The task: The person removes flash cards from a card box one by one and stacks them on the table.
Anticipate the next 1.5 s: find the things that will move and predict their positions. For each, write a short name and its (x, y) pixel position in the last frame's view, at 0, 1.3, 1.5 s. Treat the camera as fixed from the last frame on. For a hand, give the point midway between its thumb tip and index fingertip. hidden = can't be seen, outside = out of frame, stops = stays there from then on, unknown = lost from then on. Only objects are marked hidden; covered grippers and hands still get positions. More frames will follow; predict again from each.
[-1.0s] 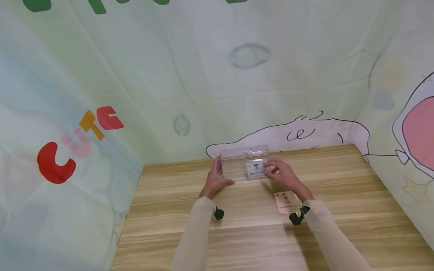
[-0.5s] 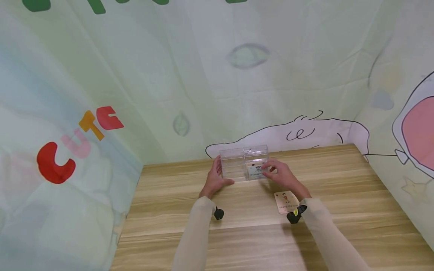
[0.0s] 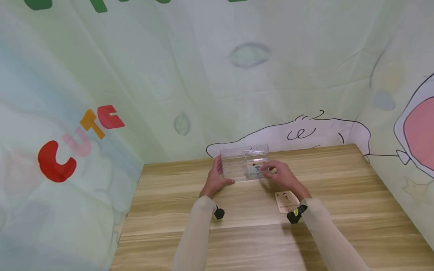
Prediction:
pale blue 'daughter' flash card: (256, 169) (274, 176) (278, 180)
right hand: (253, 172) (266, 171) (270, 173)

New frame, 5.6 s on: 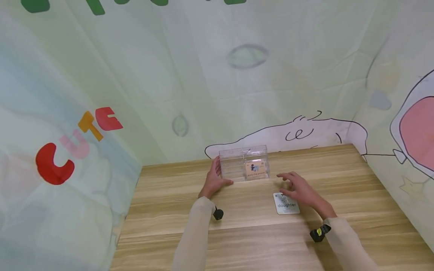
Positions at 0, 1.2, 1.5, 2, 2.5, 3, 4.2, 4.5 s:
orange 'play the piano' flash card: (256, 169) (256, 169) (256, 169) (256, 169) (255, 170) (255, 170) (258, 168) (264, 173)
right hand: (270, 182) (257, 169) (256, 169) (256, 169) (256, 169) (255, 172) (255, 168) (262, 169)

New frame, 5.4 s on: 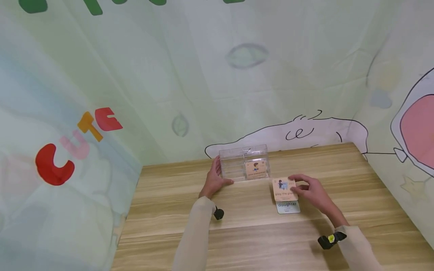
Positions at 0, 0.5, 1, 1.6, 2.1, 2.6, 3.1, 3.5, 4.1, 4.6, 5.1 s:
orange 'play the piano' flash card: (285, 189) (287, 200) stops
right hand: (280, 183) (282, 192) (281, 195) (281, 195) (281, 195) (281, 197) (280, 190) (272, 178) (259, 168) stops

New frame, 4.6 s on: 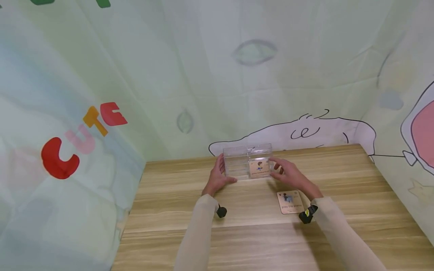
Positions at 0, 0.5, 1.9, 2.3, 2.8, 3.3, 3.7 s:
orange 'play basketball' flash card: (260, 169) (260, 169) (260, 168) (260, 169) (261, 168) (268, 168) (275, 173)
right hand: (260, 166) (260, 167) (258, 170) (256, 171) (257, 170) (263, 169) (269, 171)

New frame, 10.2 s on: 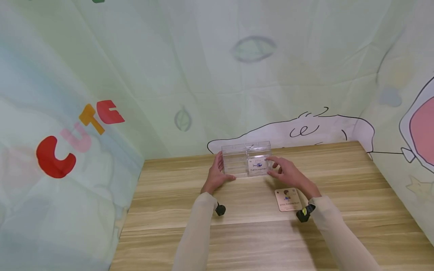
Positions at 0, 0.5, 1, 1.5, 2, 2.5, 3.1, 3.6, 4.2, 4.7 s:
pale pink 'helicopter' flash card: (258, 166) (258, 166) (258, 165) (258, 165) (259, 165) (262, 165) (267, 167) (274, 173) (285, 185) (288, 196)
right hand: (258, 165) (258, 166) (256, 168) (255, 169) (255, 167) (256, 165) (262, 165) (269, 169) (279, 181) (282, 190)

